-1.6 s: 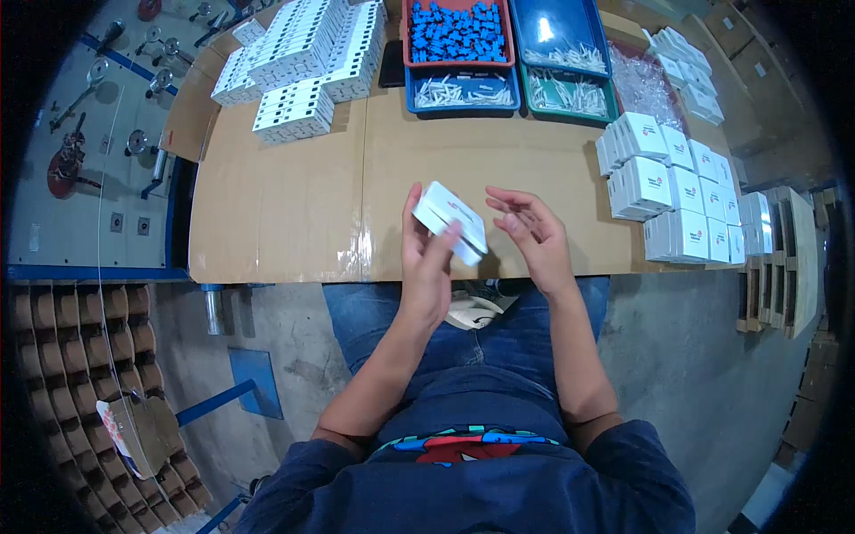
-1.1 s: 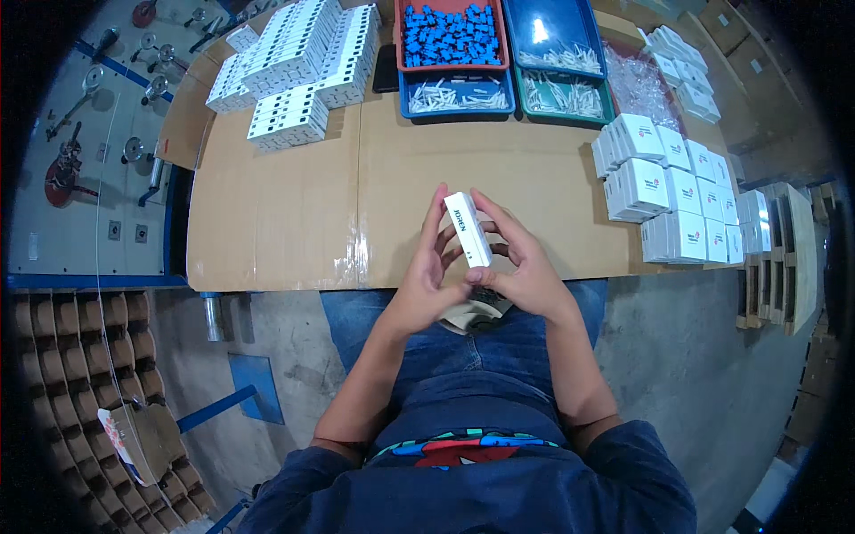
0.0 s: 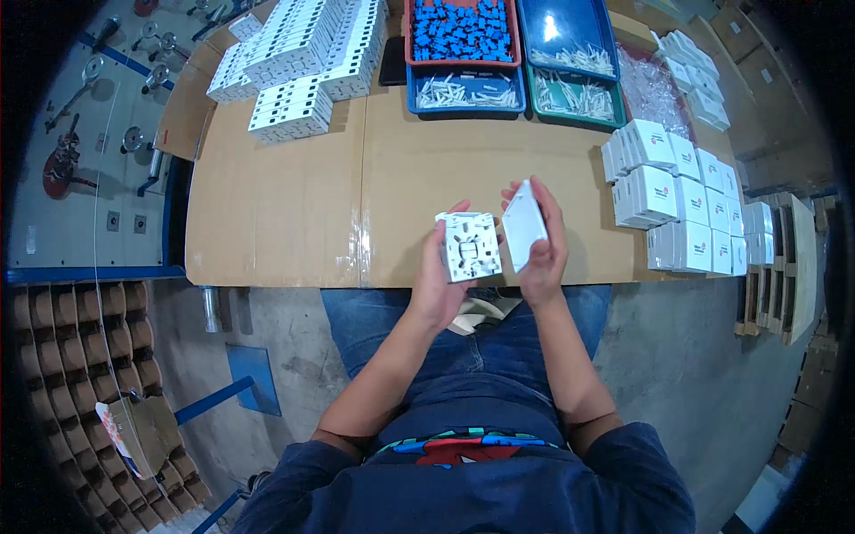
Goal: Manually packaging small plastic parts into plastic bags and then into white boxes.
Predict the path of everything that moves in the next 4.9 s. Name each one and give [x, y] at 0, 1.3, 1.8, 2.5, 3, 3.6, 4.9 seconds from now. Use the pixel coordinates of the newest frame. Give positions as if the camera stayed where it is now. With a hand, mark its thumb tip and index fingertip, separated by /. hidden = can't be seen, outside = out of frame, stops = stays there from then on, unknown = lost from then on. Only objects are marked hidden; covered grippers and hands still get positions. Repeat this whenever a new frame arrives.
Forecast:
white square plastic housing base: [470, 246] [444, 208] stops
white square plastic cover: [524, 226] [515, 209] stops
small clear plastic bag: hidden hidden hidden hidden hidden [676, 103] [490, 221]
left hand: [437, 219]/[470, 203] [475, 233]/[415, 188] [454, 256]/[403, 212] [446, 260]/[399, 213] unknown
right hand: [526, 248]/[520, 189] [509, 233]/[516, 209] [555, 195]/[558, 178] [635, 114]/[632, 112] [653, 118]/[647, 115] [669, 100]/[668, 105] [499, 235]/[493, 231]

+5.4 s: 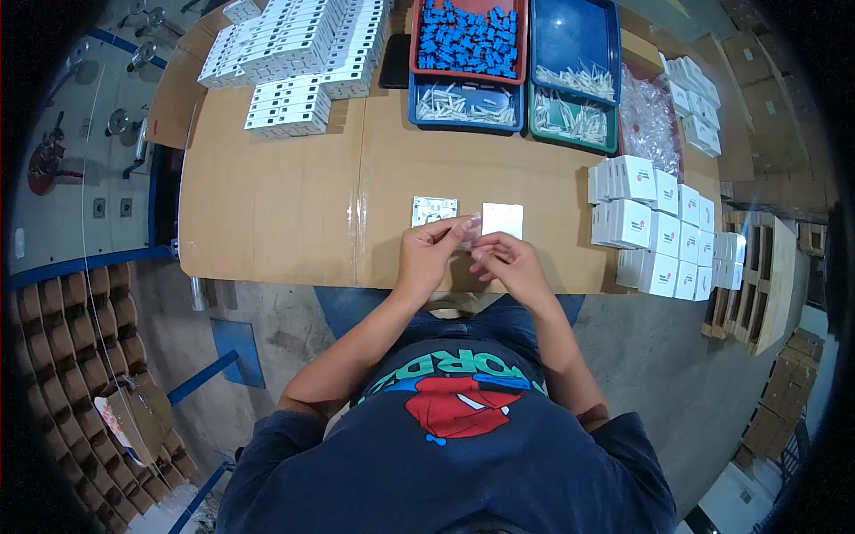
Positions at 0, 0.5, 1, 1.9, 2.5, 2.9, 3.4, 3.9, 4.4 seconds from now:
small clear plastic bag: [472, 235] [474, 249] [463, 256] [463, 253] [456, 250] [454, 251] [460, 247] [459, 244] [460, 251]
left hand: [465, 226]/[471, 219] [473, 248]/[473, 244] [464, 239]/[466, 250] [459, 239]/[459, 240] [454, 233]/[454, 236] [450, 235]/[451, 238] [455, 237]/[454, 231] [468, 255]/[465, 224] [470, 260]/[471, 236]

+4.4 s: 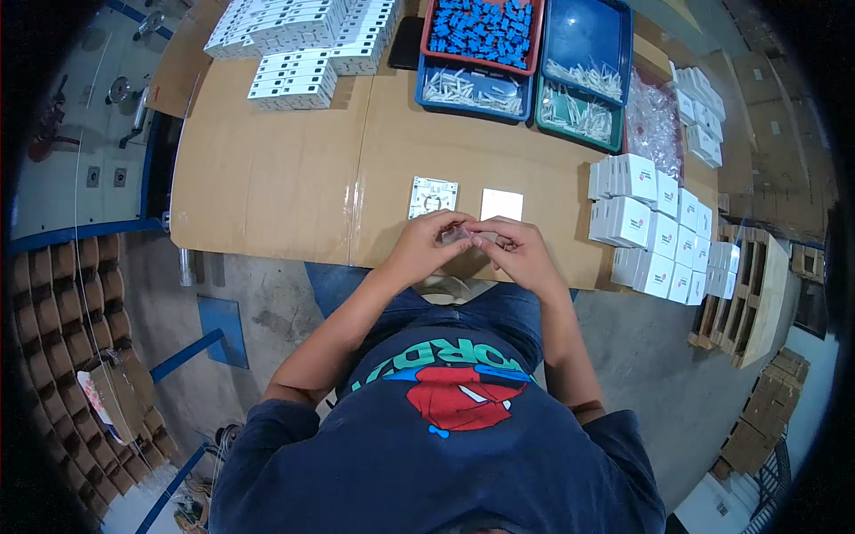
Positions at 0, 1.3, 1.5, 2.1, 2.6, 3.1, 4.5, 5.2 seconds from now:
small clear plastic bag: [458, 234] [439, 243] [435, 241] [442, 195] [472, 199] [473, 204] [418, 201] [466, 209]
small white plastic stick: hidden hidden hidden [571, 125] [505, 188] [485, 198] hidden hidden
small white plastic stick: hidden hidden hidden hidden hidden hidden [505, 98] [484, 203]
left hand: [468, 243]/[470, 220] [449, 255]/[448, 231] [440, 252]/[441, 230] [455, 206]/[449, 176] [489, 211]/[484, 177] [486, 214]/[488, 178] [427, 210]/[416, 181] [484, 213]/[479, 180]
right hand: [477, 242]/[469, 229] [586, 84]/[585, 81] [567, 72]/[569, 69] [571, 125]/[575, 117] [517, 195]/[519, 187] [499, 208]/[493, 197] [497, 97]/[499, 95] [496, 203]/[494, 198]

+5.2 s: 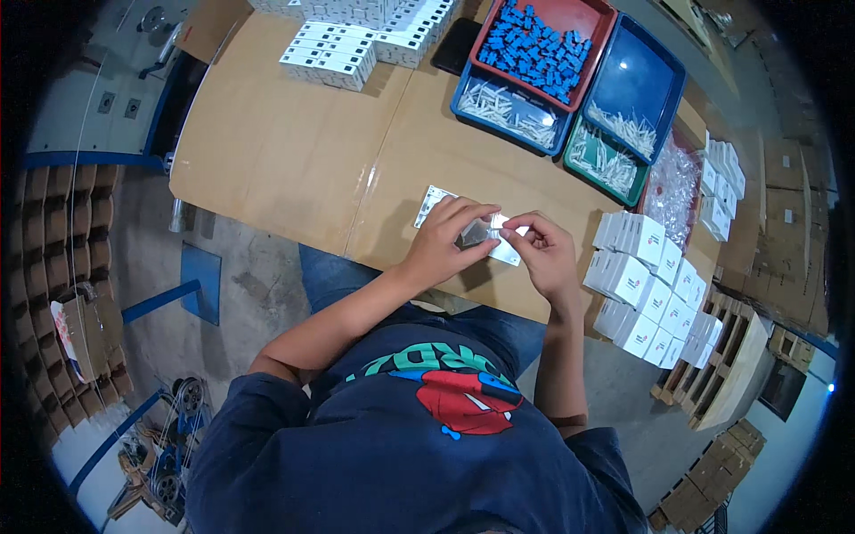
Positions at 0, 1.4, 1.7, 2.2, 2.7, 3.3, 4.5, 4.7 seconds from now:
small clear plastic bag: [476, 234] [460, 230] [454, 227] [454, 227] [470, 228] [469, 231] [453, 224] [447, 222]
small white plastic stick: hidden hidden hidden [592, 172] [495, 227] [481, 231] hidden hidden
left hand: [492, 242]/[495, 209] [468, 246]/[472, 217] [462, 244]/[465, 213] [467, 240]/[466, 210] [482, 242]/[481, 210] [480, 244]/[481, 213] [461, 236]/[462, 210] [458, 233]/[459, 207]
right hand: [506, 234]/[506, 229] [596, 172]/[596, 167] [592, 167]/[593, 168] [593, 173]/[593, 176] [508, 233]/[509, 229] [488, 236]/[489, 231] [611, 118]/[606, 113] [606, 118]/[604, 115]

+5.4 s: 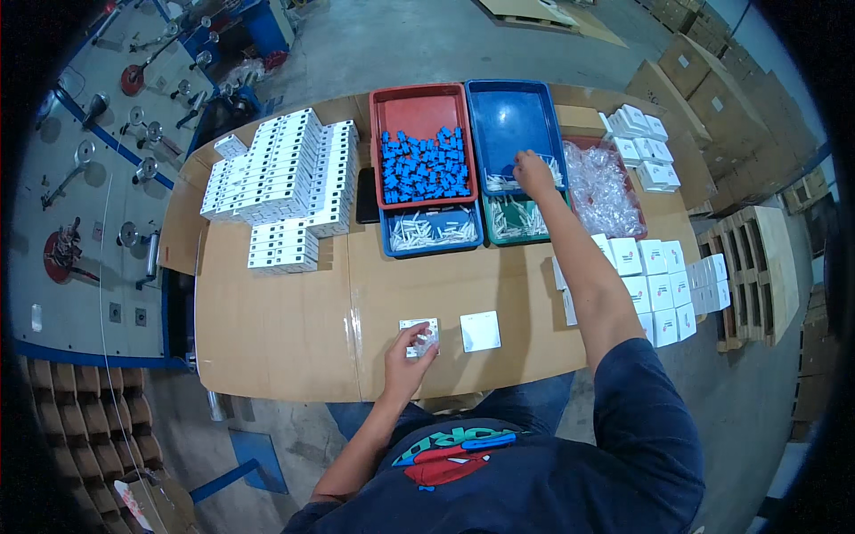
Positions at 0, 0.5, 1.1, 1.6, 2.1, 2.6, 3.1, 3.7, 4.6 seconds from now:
small clear plastic bag: [423, 342] [427, 337] [445, 335] [437, 337] [437, 344] [421, 352] [422, 343] [445, 335] [445, 338]
small white plastic stick: hidden [516, 221] [457, 321] hidden hidden hidden hidden hidden hidden
small white plastic stick: hidden hidden hidden hidden hidden hidden [463, 232] [455, 319] [445, 329]
left hand: [437, 346]/[427, 325] [441, 339]/[430, 320] [460, 342]/[446, 320] [451, 337]/[442, 319] [429, 335]/[446, 330] [418, 346]/[427, 338] [408, 332]/[426, 327] [436, 330]/[450, 323] [436, 335]/[445, 329]
right hand: [517, 166]/[518, 160] [513, 218]/[510, 217] [465, 318]/[464, 314] [464, 320]/[462, 322] [475, 279]/[476, 279] [458, 229]/[455, 227] [461, 237]/[461, 233] [470, 314]/[467, 309] [448, 326]/[450, 321]

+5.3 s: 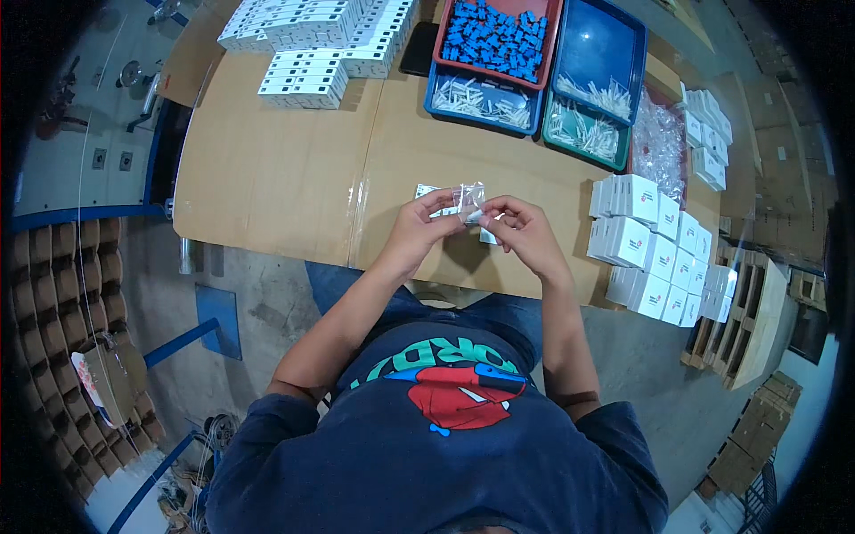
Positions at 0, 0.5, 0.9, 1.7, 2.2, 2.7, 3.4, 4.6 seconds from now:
right hand: [484, 220]/[480, 213] [481, 215]/[479, 207] [478, 216]/[477, 205] [471, 217]/[475, 202] [469, 221]/[473, 207] [472, 217]/[474, 210] [485, 207]/[490, 173] [492, 205]/[483, 202]

